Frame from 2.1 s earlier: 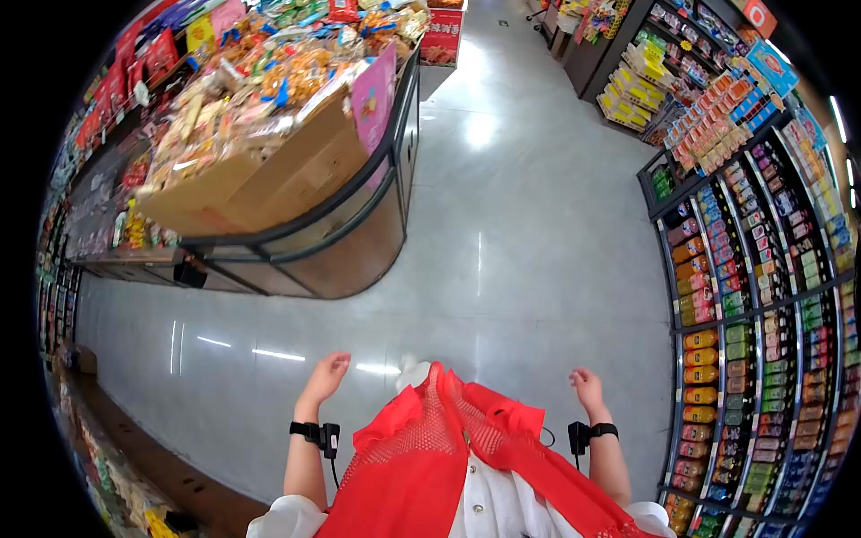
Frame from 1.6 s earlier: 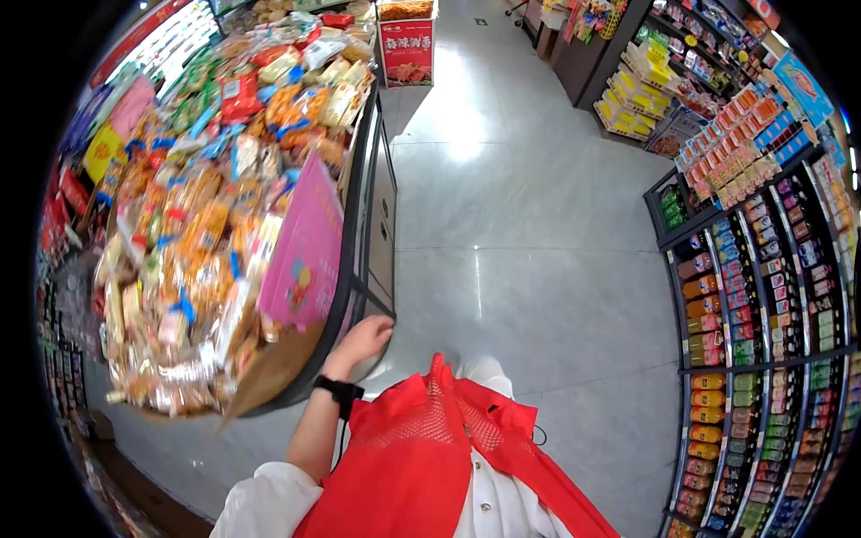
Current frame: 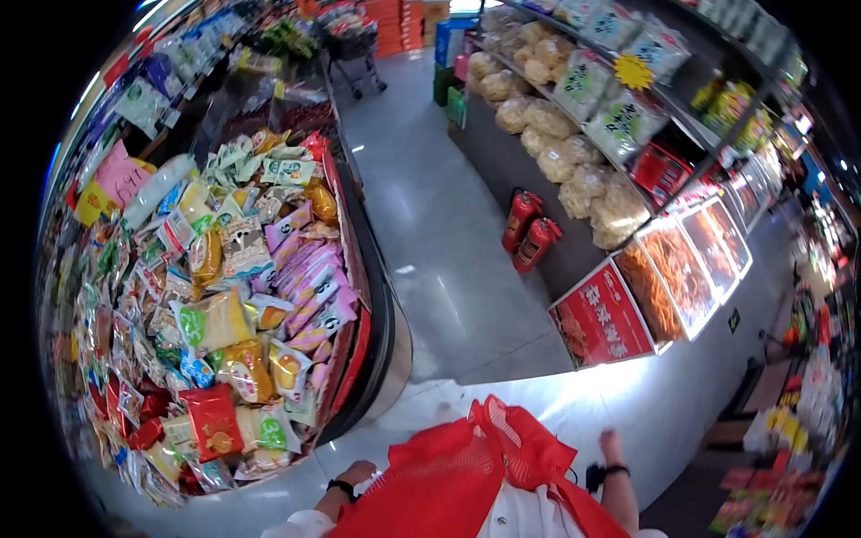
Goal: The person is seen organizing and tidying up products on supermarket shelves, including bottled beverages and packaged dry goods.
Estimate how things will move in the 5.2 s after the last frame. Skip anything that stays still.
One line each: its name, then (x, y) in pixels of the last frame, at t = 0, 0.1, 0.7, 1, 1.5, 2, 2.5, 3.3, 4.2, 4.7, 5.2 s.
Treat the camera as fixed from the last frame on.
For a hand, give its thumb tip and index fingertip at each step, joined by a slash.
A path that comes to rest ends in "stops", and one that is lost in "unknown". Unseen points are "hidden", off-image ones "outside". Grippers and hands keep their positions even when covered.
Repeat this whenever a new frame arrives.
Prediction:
yellow-labeled bag of dried tofu sticks: hidden hidden (267, 68) (267, 68) (267, 68) (267, 68) (267, 68) (266, 83) (320, 69) (333, 76) (327, 72)
yellow-labeled bag of dried tofu sticks: hidden hidden (273, 61) (273, 61) (273, 61) (273, 61) (273, 61) (273, 61) (280, 66) (293, 72) (299, 40)
left hand: (374, 469)/(375, 471) (382, 465)/(382, 463) (402, 242)/(401, 243) (410, 175)/(406, 179) (359, 144)/(356, 149) (339, 87)/(337, 89) (287, 79)/(275, 81) (276, 89)/(263, 86) (312, 76)/(305, 80) (338, 80)/(332, 85) (328, 77)/(321, 80)
right hand: (602, 430)/(601, 434) (612, 378)/(612, 379) (578, 249)/(580, 251) (522, 140)/(520, 138) (462, 96)/(460, 95) (436, 69)/(437, 70) (399, 53)/(397, 54) (358, 50)/(356, 52) (287, 74)/(278, 72) (299, 79)/(292, 78) (303, 45)/(302, 45)

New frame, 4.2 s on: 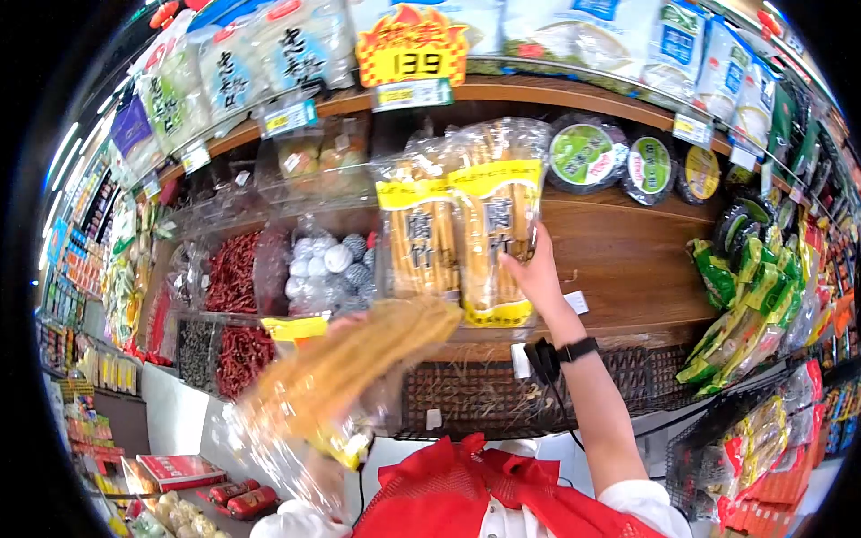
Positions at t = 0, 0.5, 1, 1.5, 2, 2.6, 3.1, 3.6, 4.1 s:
yellow-labeled bag of dried tofu sticks: (343, 377) (329, 403) (388, 394) (581, 377) (641, 316) (626, 264) (631, 258) stops
yellow-labeled bag of dried tofu sticks: (498, 222) (371, 289) (657, 261) (628, 271) (622, 286) stops
yellow-labeled bag of dried tofu sticks: (418, 231) (418, 231) (418, 231) (418, 231) (418, 231) (418, 231) (420, 239) (430, 243) (486, 386)
left hand: (362, 348)/(348, 329) (348, 413)/(339, 395) (389, 392)/(385, 372) (540, 386)/(528, 365) (620, 361)/(608, 331) (496, 384)/(488, 363) (404, 248)/(373, 224) (409, 203)/(409, 196) (441, 355)/(445, 347)
right hand: (502, 255)/(538, 217) (426, 305)/(426, 281) (641, 288)/(655, 280) (628, 290)/(619, 286) (630, 346)/(624, 333) (631, 282)/(613, 288) (589, 310)/(574, 307) (526, 341)/(538, 315) (492, 366)/(471, 307)

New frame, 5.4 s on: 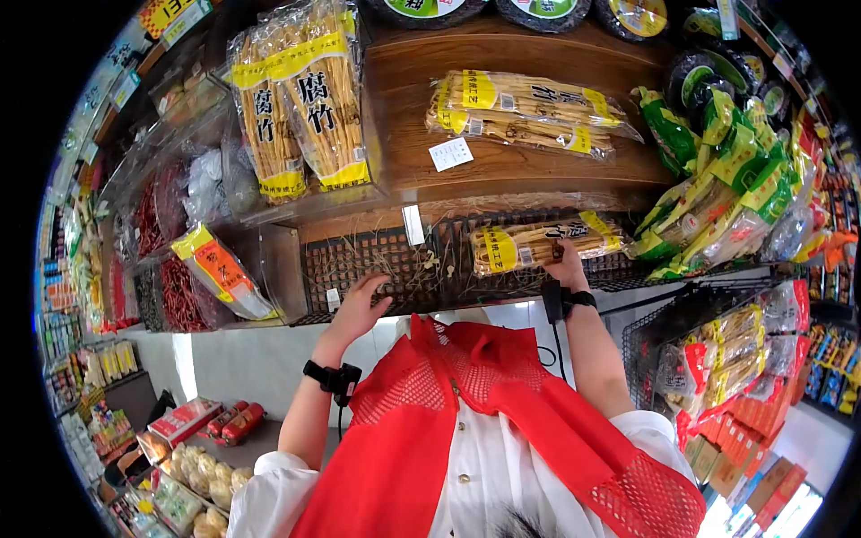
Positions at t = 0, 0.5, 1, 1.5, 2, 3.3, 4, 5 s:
yellow-labeled bag of dried tofu sticks: (549, 243) (538, 258) (488, 252) (488, 252) (488, 252) hidden hidden hidden
yellow-labeled bag of dried tofu sticks: (266, 118) (266, 118) (266, 118) (285, 113) (185, 136) (528, 240) (549, 246) (552, 240)
left hand: (389, 296)/(388, 274) (369, 312)/(366, 293) (266, 195)/(253, 172) (290, 117)/(276, 105) (221, 153)/(206, 148) (331, 234)/(326, 198) (383, 255)/(379, 221) (327, 100)/(324, 101)
right hand: (558, 235)/(549, 235) (549, 242)/(546, 221) (519, 198)/(520, 181) (488, 230)/(492, 213) (377, 223)/(380, 190) (534, 234)/(525, 230) (523, 253)/(537, 229) (482, 259)/(496, 239)

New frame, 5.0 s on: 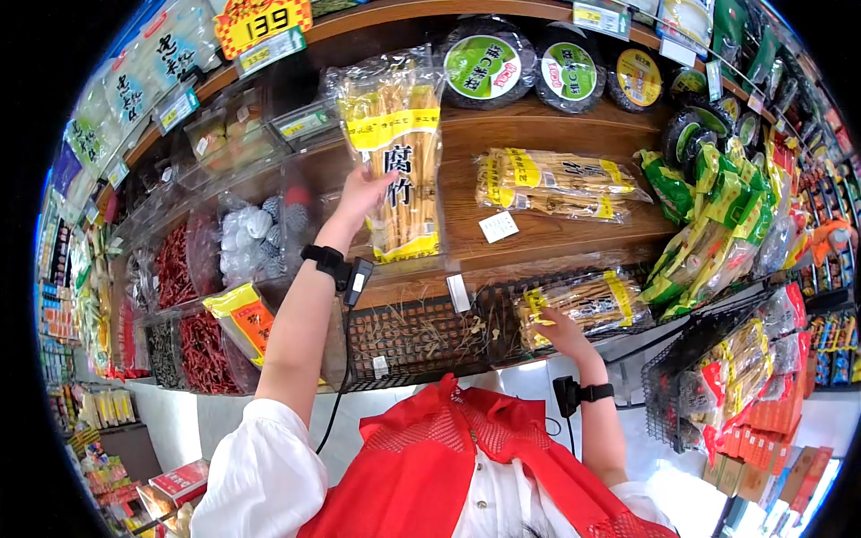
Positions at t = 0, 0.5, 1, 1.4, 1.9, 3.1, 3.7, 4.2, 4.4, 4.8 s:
yellow-labeled bag of dried tofu sticks: (396, 164) (243, 209) (327, 251) (505, 268) (613, 290) (583, 311) (573, 313) stops
yellow-labeled bag of dried tofu sticks: hidden (396, 134) (396, 134) (396, 134) (396, 134) (380, 149) (362, 161) (348, 382) (385, 320) (530, 251)
left hand: (393, 169)/(387, 169) (253, 210)/(237, 198) (347, 314)/(337, 276) (450, 330)/(457, 306) (544, 291)/(541, 276) (378, 155)/(354, 143) (363, 192)/(353, 181) (306, 323)/(322, 303) (360, 337)/(362, 316) (403, 335)/(401, 291)
right hand: (534, 323)/(541, 305) (402, 284)/(430, 227) (362, 324)/(366, 293) (509, 296)/(499, 281) (603, 300)/(600, 296) (570, 331)/(598, 295) (544, 324)/(564, 294) (375, 316)/(388, 262) (397, 332)/(399, 297) (505, 312)/(516, 302)

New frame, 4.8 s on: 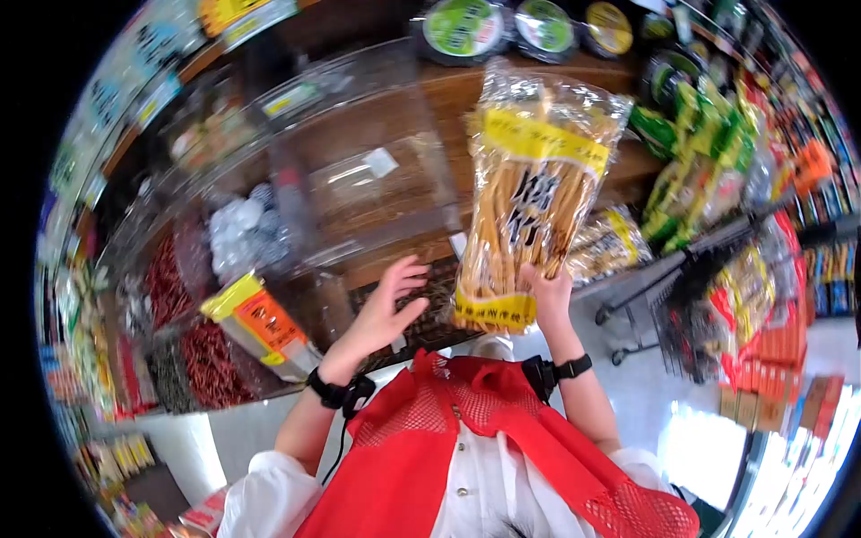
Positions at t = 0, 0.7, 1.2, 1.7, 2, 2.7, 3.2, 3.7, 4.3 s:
yellow-labeled bag of dried tofu sticks: (534, 202) (596, 243) (579, 256) (579, 268) (577, 269) (580, 270) (577, 271) (579, 269) hidden
left hand: (425, 302)/(415, 256) (564, 266)/(570, 230) (559, 304)/(563, 243) (558, 293)/(561, 254) (556, 293)/(559, 256) (559, 316)/(562, 257) stops
right hand: (524, 263)/(532, 252) (608, 255)/(639, 247) (596, 281)/(614, 236) (594, 293)/(613, 246) (589, 292)/(605, 251) (592, 293)/(611, 255) (593, 294)/(606, 255) (595, 293)/(614, 246) unknown

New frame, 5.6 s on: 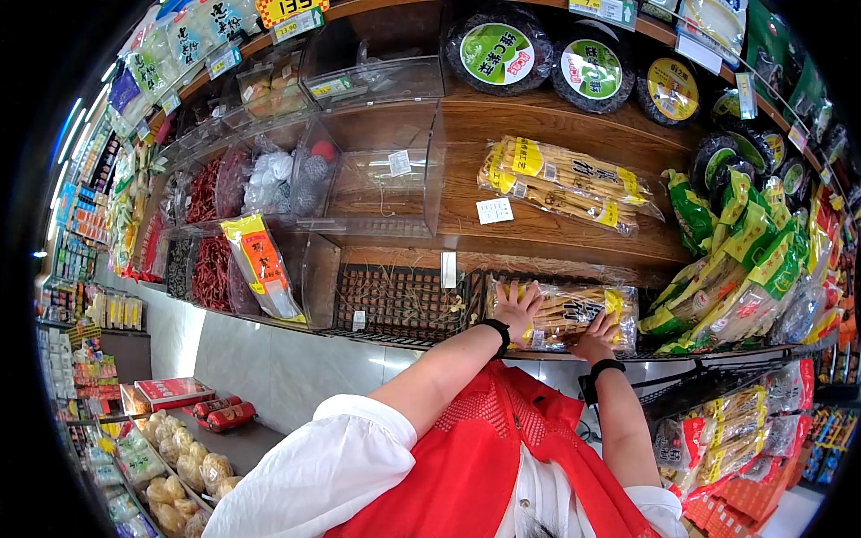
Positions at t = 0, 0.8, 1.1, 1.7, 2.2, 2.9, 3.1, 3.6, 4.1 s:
yellow-labeled bag of dried tofu sticks: (562, 315) (563, 321) (564, 322) (561, 316) (557, 336) (473, 295) (384, 244) (365, 81) (377, 77)
left hand: (522, 345)/(539, 293) (525, 348)/(540, 298) (525, 347)/(539, 298) (524, 345)/(539, 288) (523, 356)/(511, 331) (400, 323)/(402, 291) (335, 290)/(344, 259) (254, 277)/(260, 260) (253, 292)/(258, 281)

